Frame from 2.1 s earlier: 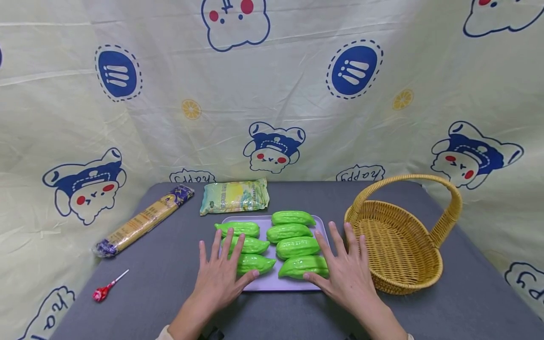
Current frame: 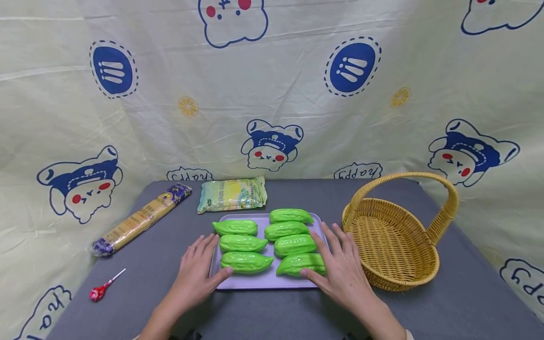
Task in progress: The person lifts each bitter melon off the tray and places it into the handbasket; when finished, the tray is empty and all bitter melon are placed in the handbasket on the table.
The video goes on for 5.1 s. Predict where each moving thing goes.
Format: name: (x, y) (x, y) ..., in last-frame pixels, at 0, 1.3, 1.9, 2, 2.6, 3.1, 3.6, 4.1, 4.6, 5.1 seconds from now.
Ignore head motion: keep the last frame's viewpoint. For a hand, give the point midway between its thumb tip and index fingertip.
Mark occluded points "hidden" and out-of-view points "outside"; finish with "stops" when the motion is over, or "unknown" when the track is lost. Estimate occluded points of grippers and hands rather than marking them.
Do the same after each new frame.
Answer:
green bitter melon: (302, 265) (302, 265) (302, 265) (302, 265) (302, 265) (302, 265) (308, 261) (331, 251) (360, 243) (379, 233)
left hand: (236, 250) (228, 263) stops
right hand: (314, 249) (317, 259) (316, 262) (316, 262) (316, 262) (317, 262) (324, 259) (349, 249) (377, 243) (395, 233)

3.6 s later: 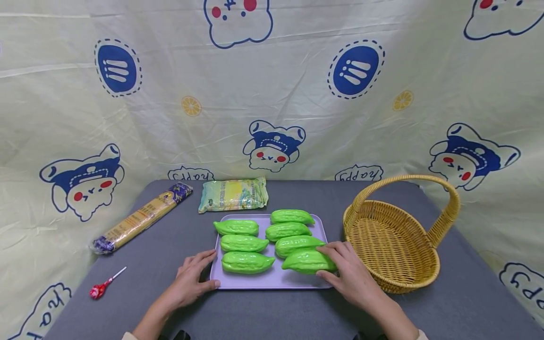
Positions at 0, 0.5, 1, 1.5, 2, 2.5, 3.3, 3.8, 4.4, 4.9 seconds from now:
green bitter melon: (309, 262) (333, 252) (362, 245) (381, 235) (385, 226) (383, 217) (380, 216) (377, 221) stops
right hand: (325, 260) (350, 251) (378, 245) (397, 236) (401, 226) (396, 216) (391, 214) (389, 218) (385, 219) (384, 219)

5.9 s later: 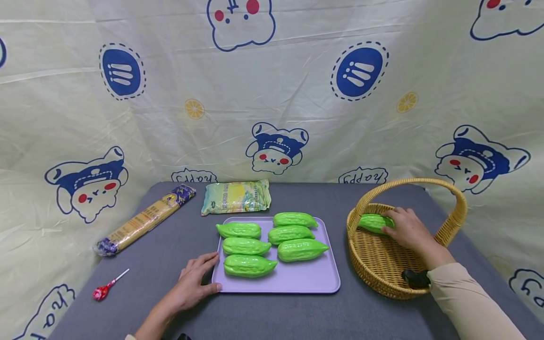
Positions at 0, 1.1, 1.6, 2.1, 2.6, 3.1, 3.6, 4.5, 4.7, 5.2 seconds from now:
right hand: (388, 221) (388, 222) (391, 216) (391, 211) (387, 219) (376, 233) (353, 249) (321, 250) (318, 248) (312, 245)

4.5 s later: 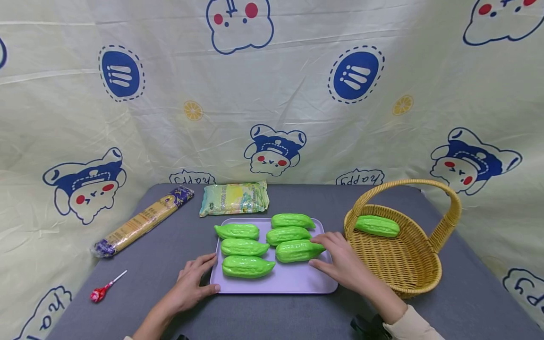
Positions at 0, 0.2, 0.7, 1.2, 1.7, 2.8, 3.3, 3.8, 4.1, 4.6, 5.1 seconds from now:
green bitter melon: (300, 250) (300, 250) (300, 250) (300, 250) (298, 251) (298, 253) (304, 252) (317, 248) (330, 246) (356, 243) (376, 239)
right hand: (318, 250) (316, 248) (310, 245) (308, 245) (306, 246) (308, 248) (315, 248) (329, 244) (343, 243) (367, 241) (386, 236)

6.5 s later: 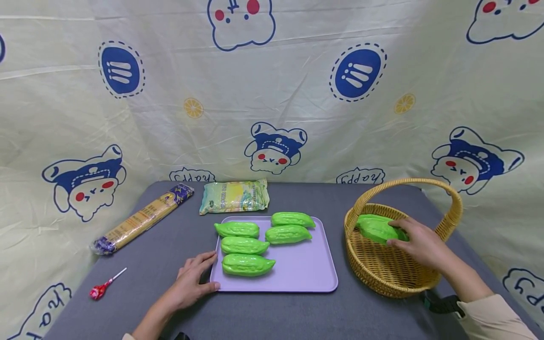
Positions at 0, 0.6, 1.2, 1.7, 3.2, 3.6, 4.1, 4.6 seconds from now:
green bitter melon: (383, 230) (382, 228) (381, 227) (382, 233) (375, 237) stops
right hand: (393, 230) (390, 228) (393, 227) (392, 233) (380, 236) stops

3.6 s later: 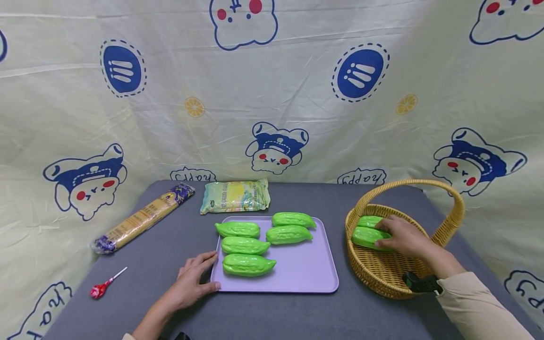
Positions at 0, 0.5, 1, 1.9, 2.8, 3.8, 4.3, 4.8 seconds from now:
right hand: (382, 237) (384, 236) (383, 236) (382, 232) (357, 240) (317, 240) (306, 234) (300, 233)

